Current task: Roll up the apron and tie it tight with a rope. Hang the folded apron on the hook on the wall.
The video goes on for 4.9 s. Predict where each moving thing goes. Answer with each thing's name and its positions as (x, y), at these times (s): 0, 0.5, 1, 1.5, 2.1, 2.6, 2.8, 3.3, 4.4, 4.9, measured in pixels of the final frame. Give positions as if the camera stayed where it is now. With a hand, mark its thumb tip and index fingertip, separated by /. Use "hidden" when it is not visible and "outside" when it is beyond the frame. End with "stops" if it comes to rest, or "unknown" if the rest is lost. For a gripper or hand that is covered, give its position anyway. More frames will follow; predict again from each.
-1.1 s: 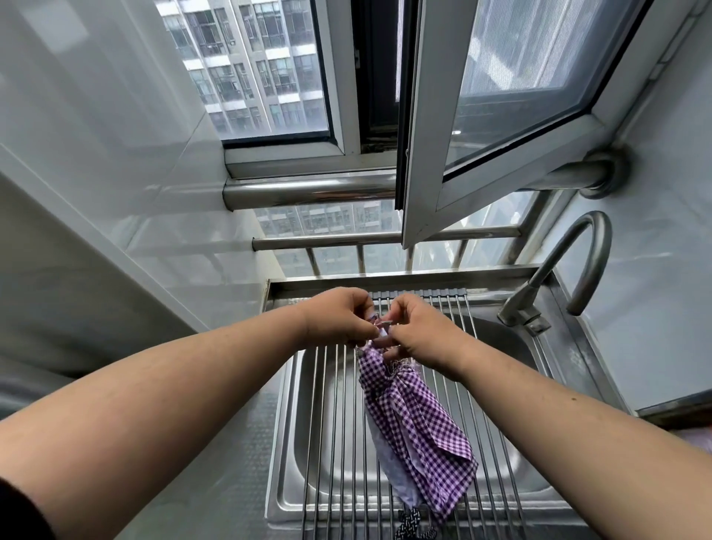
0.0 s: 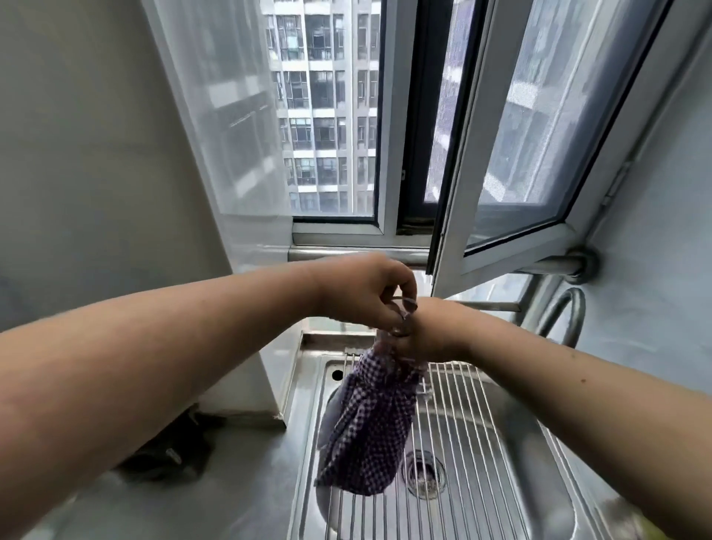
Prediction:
purple checkered apron: (370, 421) (373, 412) outside outside hidden hidden hidden hidden hidden hidden
left hand: (402, 316)/(412, 304) (405, 322)/(412, 316) (505, 370)/(506, 341) outside unknown
right hand: (384, 336)/(380, 321) (395, 317)/(403, 342) (502, 339)/(491, 380) unknown

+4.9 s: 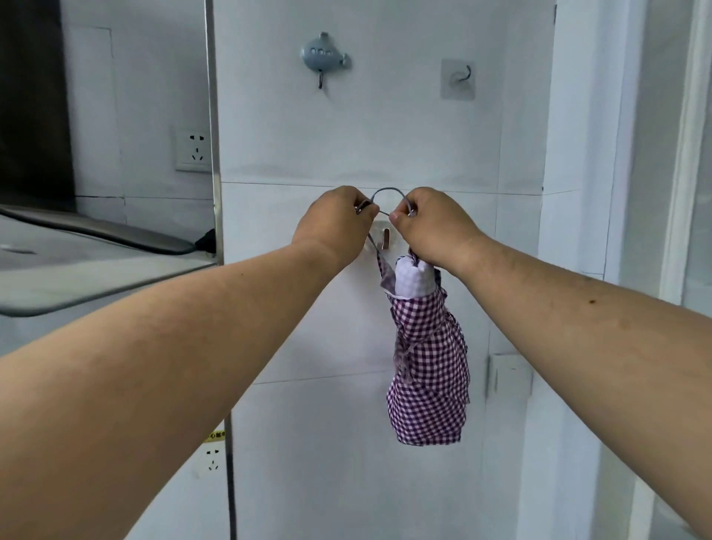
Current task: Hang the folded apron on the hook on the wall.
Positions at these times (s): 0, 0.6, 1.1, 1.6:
purple checkered apron: (426, 356) (421, 367) (399, 385) (389, 387)
left hand: (372, 203)/(367, 214) (375, 227)/(367, 229) (373, 244)/(369, 245) (352, 289)/(339, 293)
right hand: (394, 210)/(399, 219) (392, 241)/(393, 248) (406, 315)/(391, 308) (367, 355)/(388, 333)

